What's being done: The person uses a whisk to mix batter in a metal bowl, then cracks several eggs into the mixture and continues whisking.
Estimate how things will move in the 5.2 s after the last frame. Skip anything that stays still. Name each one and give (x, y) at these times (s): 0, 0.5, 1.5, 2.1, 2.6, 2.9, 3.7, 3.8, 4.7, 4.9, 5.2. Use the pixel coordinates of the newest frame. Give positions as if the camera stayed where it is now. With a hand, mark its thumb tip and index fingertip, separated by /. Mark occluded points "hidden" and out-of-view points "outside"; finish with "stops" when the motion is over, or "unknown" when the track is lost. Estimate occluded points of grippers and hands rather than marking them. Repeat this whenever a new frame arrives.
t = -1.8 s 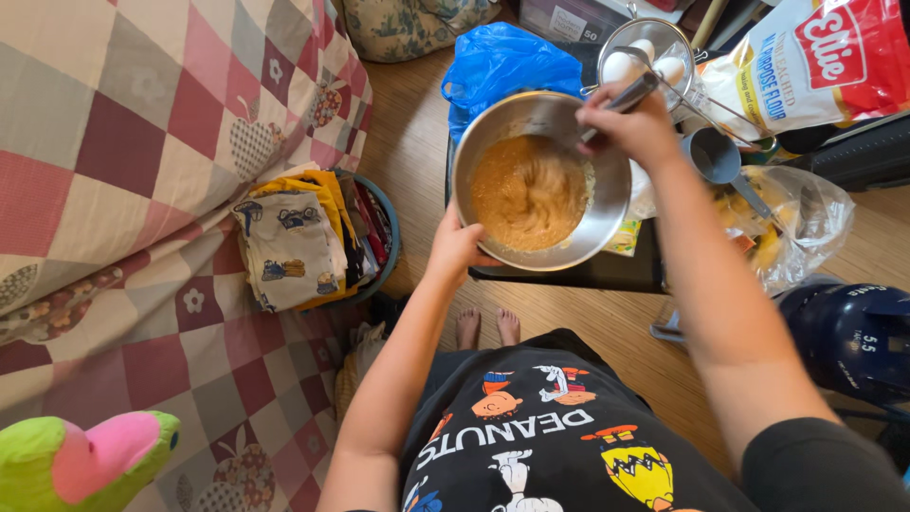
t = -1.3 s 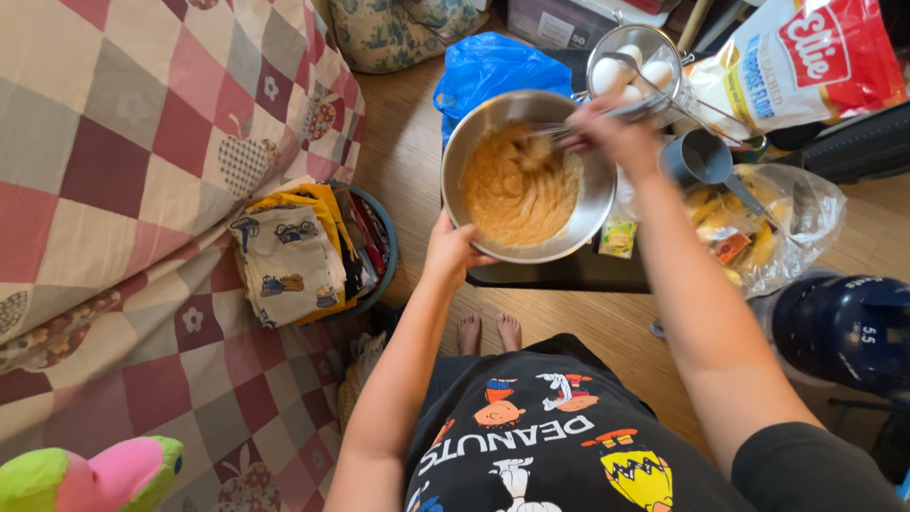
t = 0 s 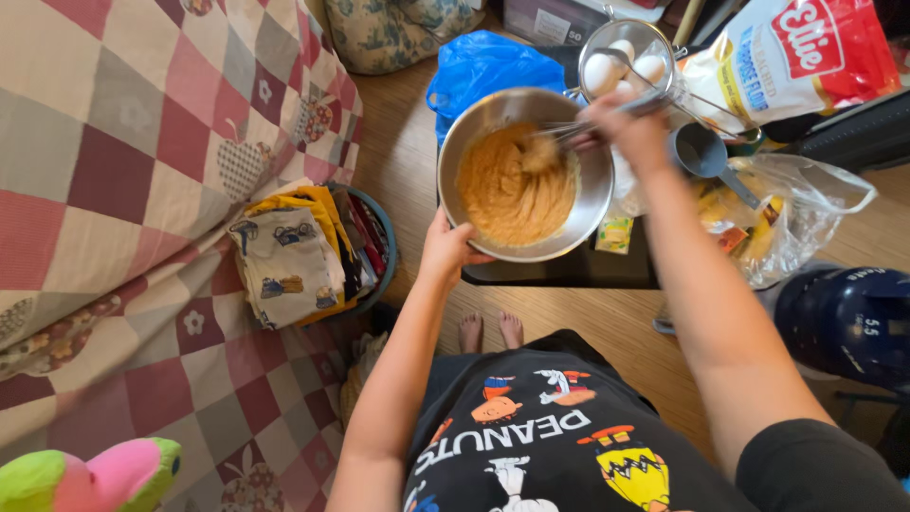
steel mixing bowl with batter: (526, 175) (523, 176) (508, 204) (533, 328) (529, 326) (527, 309) (515, 295) (523, 303) (535, 303) (524, 304) (523, 290)
metal whisk: (590, 127) (570, 148) (519, 136) (493, 253) (496, 257) (504, 246) (509, 247) (484, 224) (491, 215) (509, 245) (495, 235)
left hand: (473, 231)/(461, 195) (473, 224)/(464, 192) (494, 301)/(473, 281) (557, 409)/(509, 399) (577, 407)/(526, 399) (570, 395)/(518, 385) (558, 387)/(504, 381) (564, 389)/(506, 382) (558, 383)/(509, 376) (556, 386)/(504, 380) (559, 378)/(507, 371)
right hand: (590, 111)/(586, 117) (562, 142)/(565, 141) (513, 94)/(532, 123) (462, 235)/(492, 226) (459, 242)/(481, 241) (470, 237)/(501, 223) (476, 225)/(508, 231) (452, 213)/(475, 214) (439, 158)/(467, 180) (460, 207)/(485, 213) (450, 209)/(480, 213)

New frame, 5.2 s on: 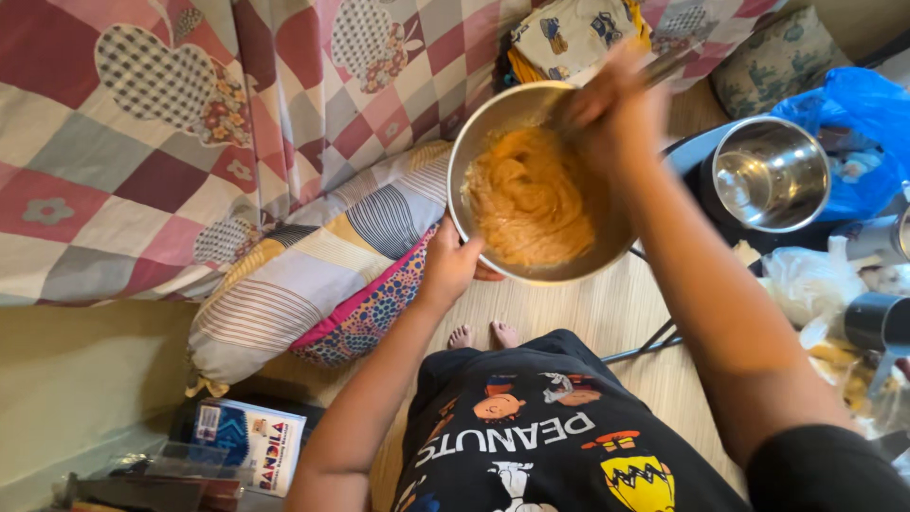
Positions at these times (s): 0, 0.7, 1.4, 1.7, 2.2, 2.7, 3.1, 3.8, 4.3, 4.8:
steel mixing bowl with batter: (547, 182) (500, 190) (519, 209) (513, 205) (508, 204) (514, 210) (508, 200) (511, 205) (514, 172) (625, 121)
metal whisk: (597, 114) (535, 135) (576, 137) (549, 173) (533, 157) (557, 135) (533, 158) (543, 143) (577, 121) (725, 18)
left hand: (481, 240)/(469, 200) (441, 255)/(442, 228) (460, 258)/(458, 235) (456, 259)/(457, 241) (451, 256)/(449, 237) (455, 253)/(455, 223) (446, 243)/(445, 211) (449, 250)/(451, 221) (453, 218)/(455, 200) (538, 149)/(549, 130)
right hand: (611, 53)/(615, 88) (545, 87)/(536, 107) (568, 104)/(565, 118) (553, 133)/(556, 157) (525, 140)/(536, 151) (557, 104)/(554, 118) (518, 131)/(528, 142) (546, 114)/(546, 126) (595, 60)/(590, 93) outside

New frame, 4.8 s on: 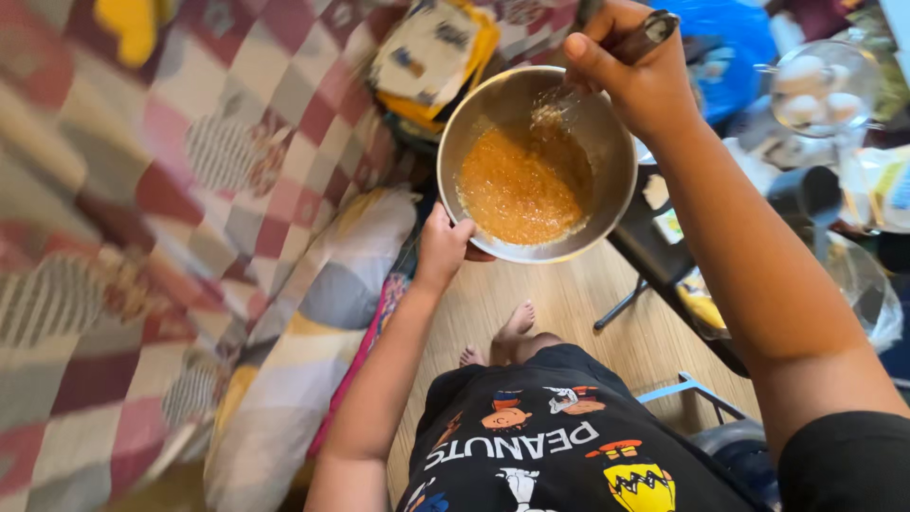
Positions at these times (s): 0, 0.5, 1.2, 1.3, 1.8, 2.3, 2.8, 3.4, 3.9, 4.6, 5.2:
steel mixing bowl with batter: (536, 165) (598, 63) (590, 88) (592, 91) (595, 96) (593, 86) (593, 84) (587, 94) stops
metal whisk: (586, 80) outside (613, 116) (602, 118) (557, 111) (592, 122) (639, 98) (592, 113) (589, 110) (648, 76) (603, 80)
left hand: (471, 225)/(471, 201) (531, 104)/(532, 82) (524, 93)/(531, 74) (526, 84)/(530, 77) (527, 83)/(537, 80) (524, 74)/(535, 60) (525, 83)/(536, 64) (520, 91)/(532, 75) stops
right hand: (571, 42)/(586, 58) outside (607, 126)/(611, 117) (605, 127)/(609, 120) (552, 134)/(554, 123) (585, 155)/(580, 141) (634, 121)/(636, 115) (609, 115)/(611, 112) (604, 109)/(606, 105) (632, 101)/(636, 92) (623, 86)/(623, 81)

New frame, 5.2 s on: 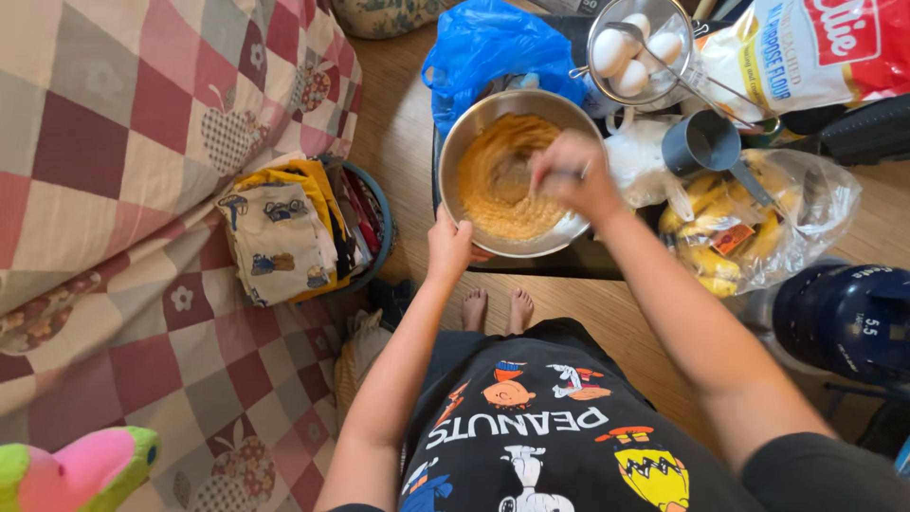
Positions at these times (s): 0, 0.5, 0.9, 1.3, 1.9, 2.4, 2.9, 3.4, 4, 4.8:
metal whisk: (537, 171) (566, 151) (590, 187) (567, 161) (554, 203) (537, 199) (540, 198) (538, 194) (584, 136) (584, 200)
right hand: (560, 162)/(557, 160) (580, 156)/(584, 151) (589, 202)/(585, 196) (585, 171)/(572, 168) (566, 195)/(564, 197) (563, 190)/(561, 192) (569, 186)/(560, 187) (568, 175)/(555, 181) (593, 149)/(597, 137) (590, 201)/(591, 198)

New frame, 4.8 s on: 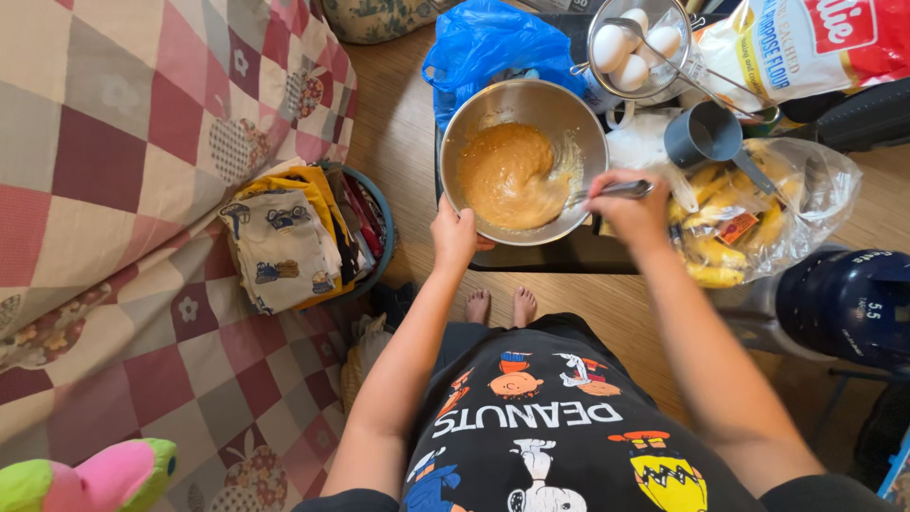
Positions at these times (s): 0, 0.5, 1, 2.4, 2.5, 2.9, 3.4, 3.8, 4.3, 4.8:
metal whisk: (583, 195) (593, 159) (550, 187) (589, 160) (590, 155) (553, 166) stops
white egg: (613, 47) (613, 47) (613, 47) (613, 47) (613, 47) (613, 47) (604, 18) (595, 29) (567, 66) (515, 116)
gold fork: (678, 73) (678, 73) (678, 73) (678, 73) (678, 73) (678, 73) outside outside (656, 8) (541, 94)
left hand: (465, 210)/(460, 186) (473, 196)/(469, 183) (475, 209)/(466, 183) (523, 151)/(507, 141) (557, 135)/(546, 138) (594, 74)/(601, 62) (579, 62)/(580, 22) (570, 62)/(574, 30) (545, 73)/(551, 62) (507, 121)/(504, 105)
right hand: (589, 195)/(590, 192) (598, 175)/(611, 172) (554, 202)/(555, 193) (649, 127)/(668, 126) (651, 121)/(678, 121) (652, 58)/(656, 50) (639, 56)/(644, 43) (654, 47)/(659, 40) (624, 78)/(616, 67) (577, 134)/(571, 127)

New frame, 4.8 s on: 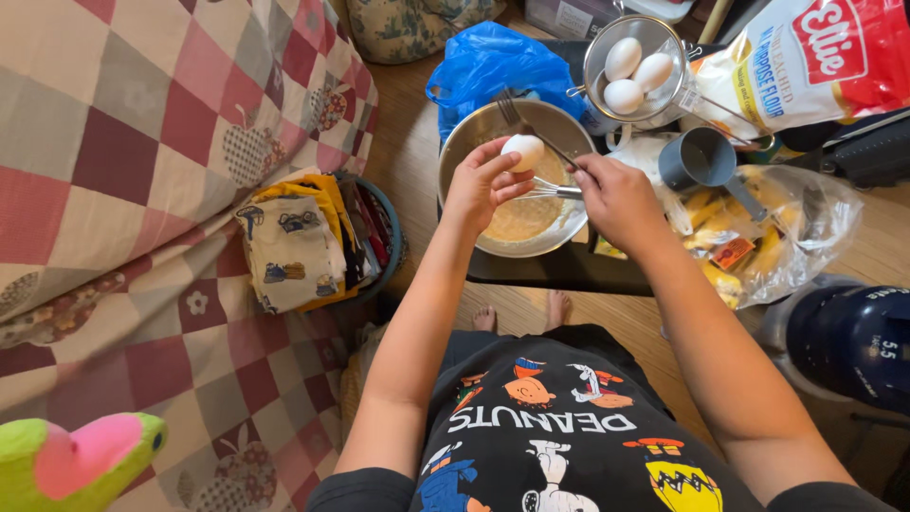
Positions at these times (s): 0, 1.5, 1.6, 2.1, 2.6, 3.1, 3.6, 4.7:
white egg: (522, 152) (520, 171) (520, 172) (524, 174) (520, 173) (523, 171) (532, 151) (571, 160)
gold fork: (540, 139) (524, 135) (524, 136) (517, 143) (513, 142) (510, 133) (551, 111) (601, 131)
left hand: (514, 156)/(513, 140) (520, 165)/(510, 160) (520, 165)/(512, 160) (519, 175)/(509, 162) (514, 176)/(505, 162) (513, 186)/(517, 162) (519, 163)/(506, 129) (566, 168)/(550, 136)
right hand: (580, 173)/(575, 166) (529, 178)/(531, 162) (529, 181)/(534, 163) (524, 186)/(532, 165) (526, 183)/(531, 163) (534, 181)/(534, 151) (555, 165)/(566, 129) (587, 175)/(589, 160)

